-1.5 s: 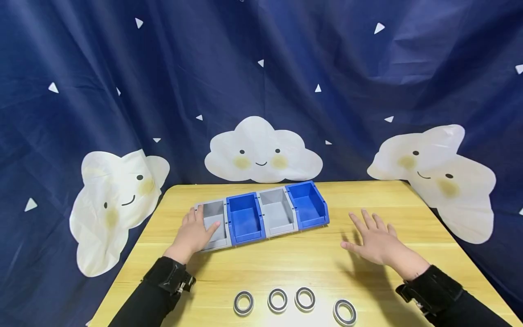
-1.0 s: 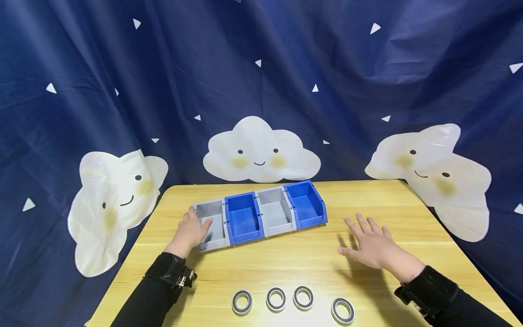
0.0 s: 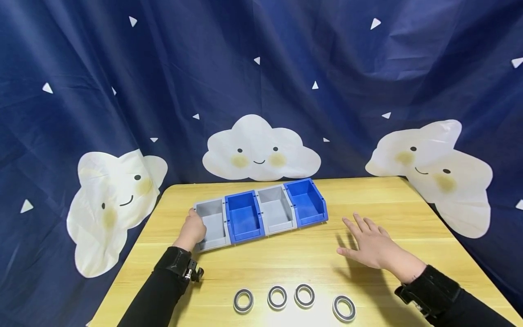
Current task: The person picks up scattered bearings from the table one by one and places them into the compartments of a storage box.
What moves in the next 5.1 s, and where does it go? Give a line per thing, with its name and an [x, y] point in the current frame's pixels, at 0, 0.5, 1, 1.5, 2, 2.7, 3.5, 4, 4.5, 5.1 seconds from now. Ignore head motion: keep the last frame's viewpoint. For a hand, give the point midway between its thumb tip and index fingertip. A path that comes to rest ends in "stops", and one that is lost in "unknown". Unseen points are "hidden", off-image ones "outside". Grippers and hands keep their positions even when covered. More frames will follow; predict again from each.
blue and gray four-compartment storage box: [260, 213] [263, 214] [269, 216] [277, 220] [282, 220] [286, 221] stops
left hand: [193, 219] [196, 219] [201, 219] [209, 217] [215, 214] [220, 214] stops

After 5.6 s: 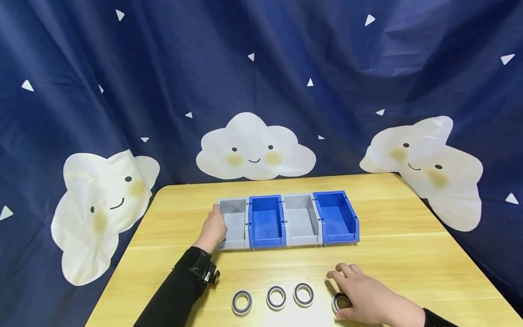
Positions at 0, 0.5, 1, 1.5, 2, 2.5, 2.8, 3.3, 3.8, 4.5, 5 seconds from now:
steel ring bearing with black seal: [342, 305] [342, 305] [342, 304] [341, 305] [341, 306] [342, 298] [344, 290] [348, 270] [350, 251] [347, 235] [345, 223]
right hand: [331, 300] [333, 310] [334, 314] [329, 317] [329, 316] [333, 309] [343, 298] [347, 278] [347, 261] [345, 243] [344, 230]

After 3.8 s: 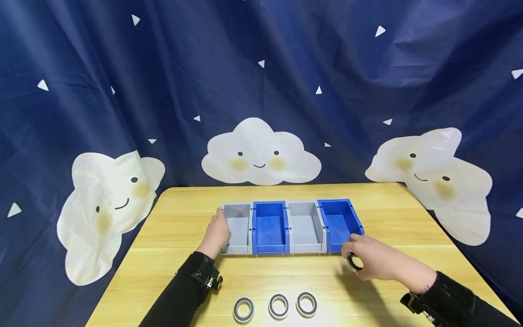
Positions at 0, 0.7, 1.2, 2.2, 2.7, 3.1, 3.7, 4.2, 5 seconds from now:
steel ring bearing with black seal: [355, 261] [353, 244] [350, 232] [342, 219] [338, 216] [335, 218] [332, 219] stops
right hand: [352, 270] [350, 251] [349, 239] [341, 225] [336, 222] [334, 223] [332, 225] stops

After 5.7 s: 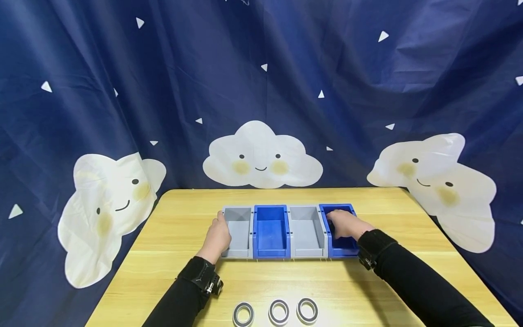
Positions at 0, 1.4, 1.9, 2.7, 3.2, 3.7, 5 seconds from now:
right hand: [331, 232] [330, 231] [331, 230] [337, 228] [328, 234] [317, 255] [305, 308]

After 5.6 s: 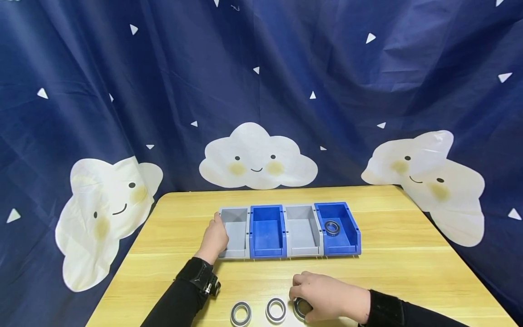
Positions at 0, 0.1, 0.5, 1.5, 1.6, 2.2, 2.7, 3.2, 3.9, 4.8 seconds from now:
steel ring bearing with black seal: [303, 308] [303, 308] [302, 308] [302, 308] [302, 308] [302, 307] [304, 301] [306, 289] [308, 269] [308, 242]
right hand: [300, 314] [299, 316] [298, 319] [298, 320] [298, 320] [298, 317] [301, 310] [304, 296] [305, 277] [305, 249]

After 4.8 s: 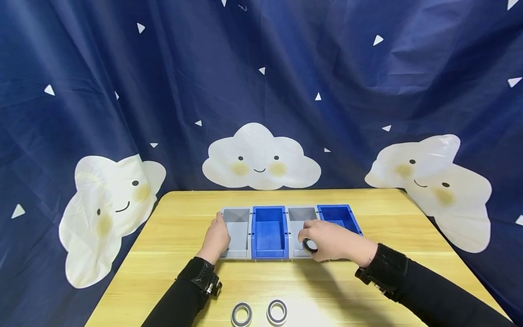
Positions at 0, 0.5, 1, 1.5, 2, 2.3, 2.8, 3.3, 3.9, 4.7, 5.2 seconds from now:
steel ring bearing with black seal: [311, 244] [309, 234] [305, 228] [302, 225] [301, 224] [301, 223] [300, 223] [299, 223] [298, 228] stops
right hand: [308, 251] [306, 241] [302, 234] [300, 230] [300, 230] [300, 230] [299, 229] [298, 229] [297, 233] stops

